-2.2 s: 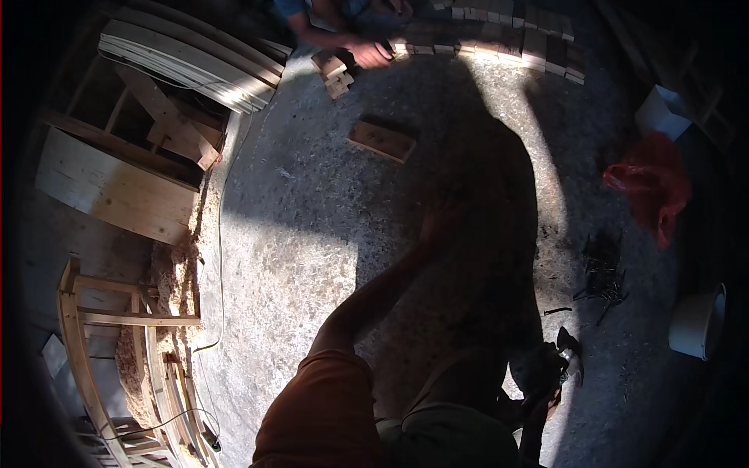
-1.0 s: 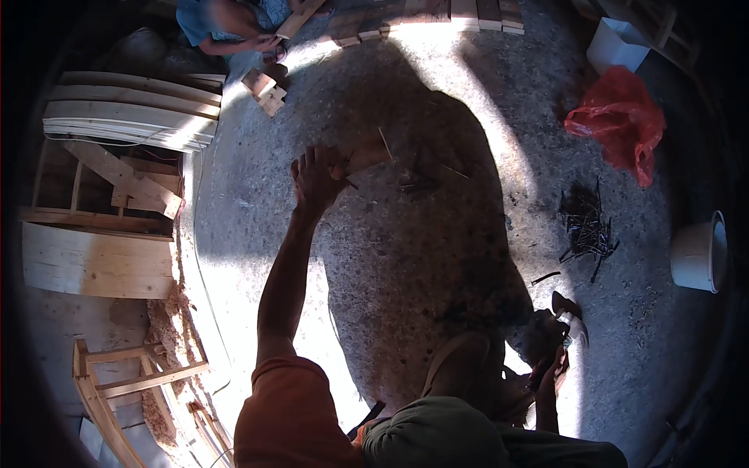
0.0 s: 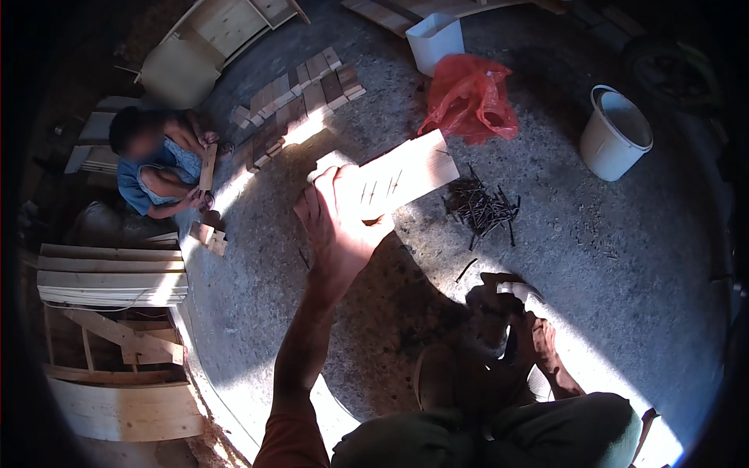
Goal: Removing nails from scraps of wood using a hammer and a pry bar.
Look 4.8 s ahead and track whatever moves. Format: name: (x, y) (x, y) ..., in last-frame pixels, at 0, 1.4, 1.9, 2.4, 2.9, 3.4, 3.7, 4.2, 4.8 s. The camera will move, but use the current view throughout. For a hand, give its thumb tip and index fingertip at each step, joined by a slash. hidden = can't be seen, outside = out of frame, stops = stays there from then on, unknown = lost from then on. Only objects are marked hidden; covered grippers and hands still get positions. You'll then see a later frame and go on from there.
wood block with two pairs of nails: (396, 179) (509, 222) (526, 235) (612, 228) (676, 265) (656, 286) (649, 285) (653, 283) (629, 271)
left hand: (375, 212)/(355, 177) (449, 255)/(444, 200) (451, 268)/(450, 209) (503, 285)/(515, 171) (580, 270)/(606, 200) (559, 326)/(601, 252) (516, 321)/(585, 251) (516, 316)/(541, 223) (509, 323)/(540, 229)
right hand: (518, 322)/(525, 318) (546, 245)/(531, 226) (566, 241)/(545, 232) (614, 244)/(594, 232) (667, 285)/(649, 261) (653, 289)/(632, 260) (650, 292)/(631, 266) (643, 316)/(630, 282) (638, 275)/(625, 258)

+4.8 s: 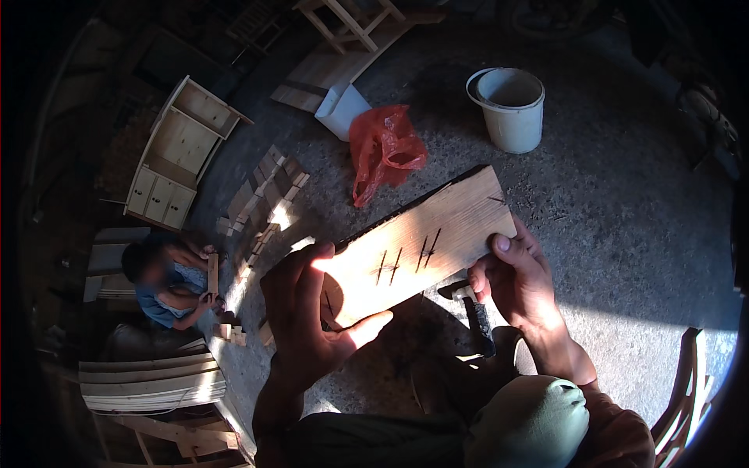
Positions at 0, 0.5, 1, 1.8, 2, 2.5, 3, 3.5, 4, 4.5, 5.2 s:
wood block with two pairs of nails: (412, 248) (406, 250) (402, 240) (373, 224) (328, 261) (256, 325) (278, 375) (255, 375) (265, 361) stops
wood block with scattered nails: (266, 333) (266, 333) (266, 333) (266, 333) (266, 333) (266, 333) (266, 333) (266, 333) (266, 333) (226, 309) (406, 204)
claw hammer: (475, 312) (475, 312) (475, 312) (475, 312) (475, 312) (458, 322) (478, 312) (484, 309) (495, 306) (478, 312) (481, 315)
left hand: (384, 317)/(333, 252) (379, 316)/(334, 256) (376, 312)/(344, 245) (327, 260)/(392, 260) (352, 301)/(347, 278) (277, 335)/(271, 341) (295, 391)/(285, 387) (268, 379)/(269, 374) (279, 348)/(264, 345) (299, 312)/(276, 297) (365, 261)/(338, 198)
right hand: (499, 235)/(484, 227) (492, 237)/(478, 229) (501, 235)/(473, 227) (478, 243)/(457, 248) (467, 251)/(452, 257) (407, 320)/(411, 323) (414, 310)/(419, 310) (419, 310)/(427, 314) (427, 307)/(435, 301) (422, 306)/(425, 299) (436, 225)/(428, 214)

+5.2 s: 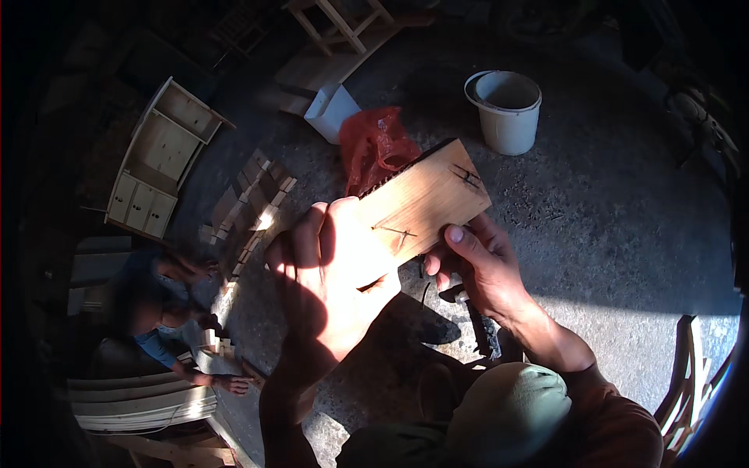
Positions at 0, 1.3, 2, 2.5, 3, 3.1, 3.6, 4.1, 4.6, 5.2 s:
wood block with two pairs of nails: (253, 373) (253, 373) (253, 373) (253, 373) (253, 373) (255, 383) (257, 371) (234, 275) (309, 190) (457, 230)
wood block with scattered nails: (415, 208) (423, 288) (286, 324) (269, 334) stops
left hand: (372, 270)/(346, 204) (313, 347)/(297, 351) (300, 362)/(288, 375) (301, 366)/(288, 379) (313, 364)/(297, 379) (314, 367)/(298, 381) (311, 367)/(292, 378) (288, 331)/(280, 333) (300, 251)/(281, 190) (419, 244)/(397, 204)
right hand: (447, 230)/(434, 218) (434, 282)/(434, 268) (276, 317)/(282, 316) (261, 366)/(255, 357) (267, 390)/(251, 377) (265, 393)/(249, 376) (273, 387)/(253, 365) (290, 294)/(232, 259) (399, 309)/(377, 178) (505, 281)/(488, 216)

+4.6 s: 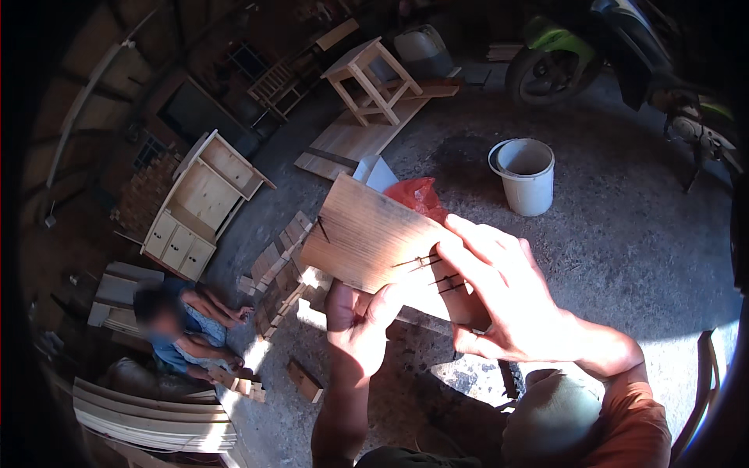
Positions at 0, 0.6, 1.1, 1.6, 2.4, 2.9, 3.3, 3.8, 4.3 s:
wood block with two pairs of nails: (392, 249) (493, 283) (456, 361) (500, 329) (615, 314) stops
claw hammer: (510, 377) (510, 377) (510, 377) (510, 377) (510, 377) (541, 338) (577, 323) (569, 329) (521, 340)
left hand: (384, 293)/(365, 248) (463, 295)/(443, 264) (436, 391)/(428, 381) (476, 358)/(465, 344) (500, 371)/(510, 349) (471, 369)/(474, 352) (427, 329)/(428, 320) (432, 335)/(427, 328) (457, 363)/(456, 361)
right hand: (454, 337)/(447, 241) (534, 323)/(518, 270) (529, 385)/(536, 370) (539, 351)/(547, 333) (611, 325)/(625, 316) (560, 352)/(561, 336) (583, 336)/(591, 331) (571, 338)/(576, 339) (528, 359)/(535, 351)

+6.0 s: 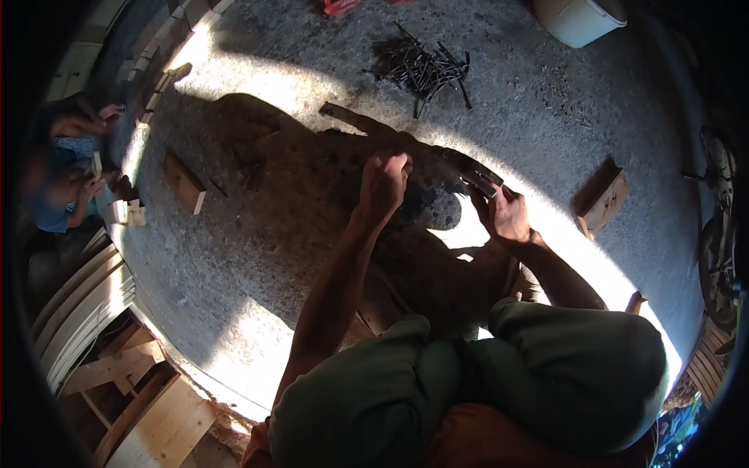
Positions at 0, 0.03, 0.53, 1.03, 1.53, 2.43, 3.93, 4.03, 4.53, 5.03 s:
claw hammer: (480, 181) (477, 179) (468, 174) (485, 160) (476, 165) (471, 174) (462, 171) (472, 160) stops
long bent nail: hidden hidden (412, 160) (430, 160) (430, 161) (427, 171) (419, 167) (423, 156) (423, 163) (425, 165)
right hand: (474, 192)/(479, 179) (476, 191)/(480, 179) (468, 187)/(477, 177) (480, 182)/(494, 167) (473, 184)/(486, 171) (473, 186)/(484, 169) (467, 187)/(476, 171) (470, 179)/(480, 158) (470, 178)/(481, 164) (476, 183)/(482, 171)

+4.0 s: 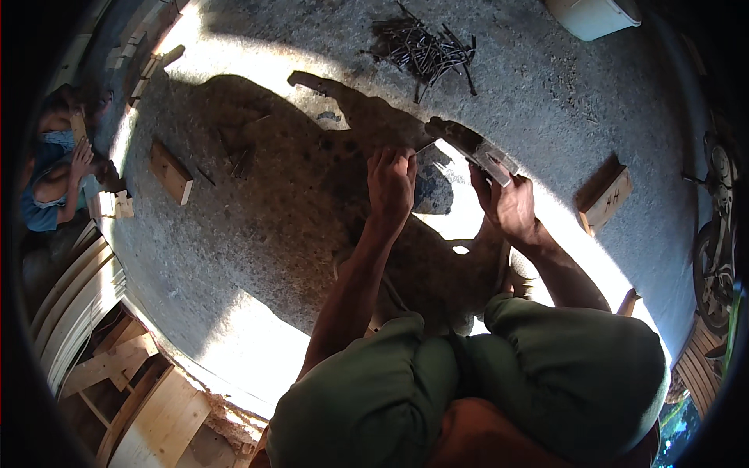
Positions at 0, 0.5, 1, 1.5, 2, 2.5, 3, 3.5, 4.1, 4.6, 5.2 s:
claw hammer: (480, 157) (474, 154) (472, 155) (472, 152) (466, 152) (459, 160) (467, 161) (462, 167) (460, 165) (473, 163) (476, 145)
long bent nail: (424, 147) (424, 154) (425, 157) (428, 154) (422, 156) (421, 161) (423, 160) (418, 165) (422, 160) (426, 161) (427, 154)
right hand: (473, 174)/(486, 154) (472, 173)/(485, 158) (478, 178)/(484, 164) (476, 174)/(486, 161) (472, 172)/(479, 162) (460, 179)/(471, 166) (471, 177)/(481, 168) (471, 172)/(477, 182) (461, 181)/(471, 170) (476, 182)/(486, 164) (477, 165)/(489, 150)

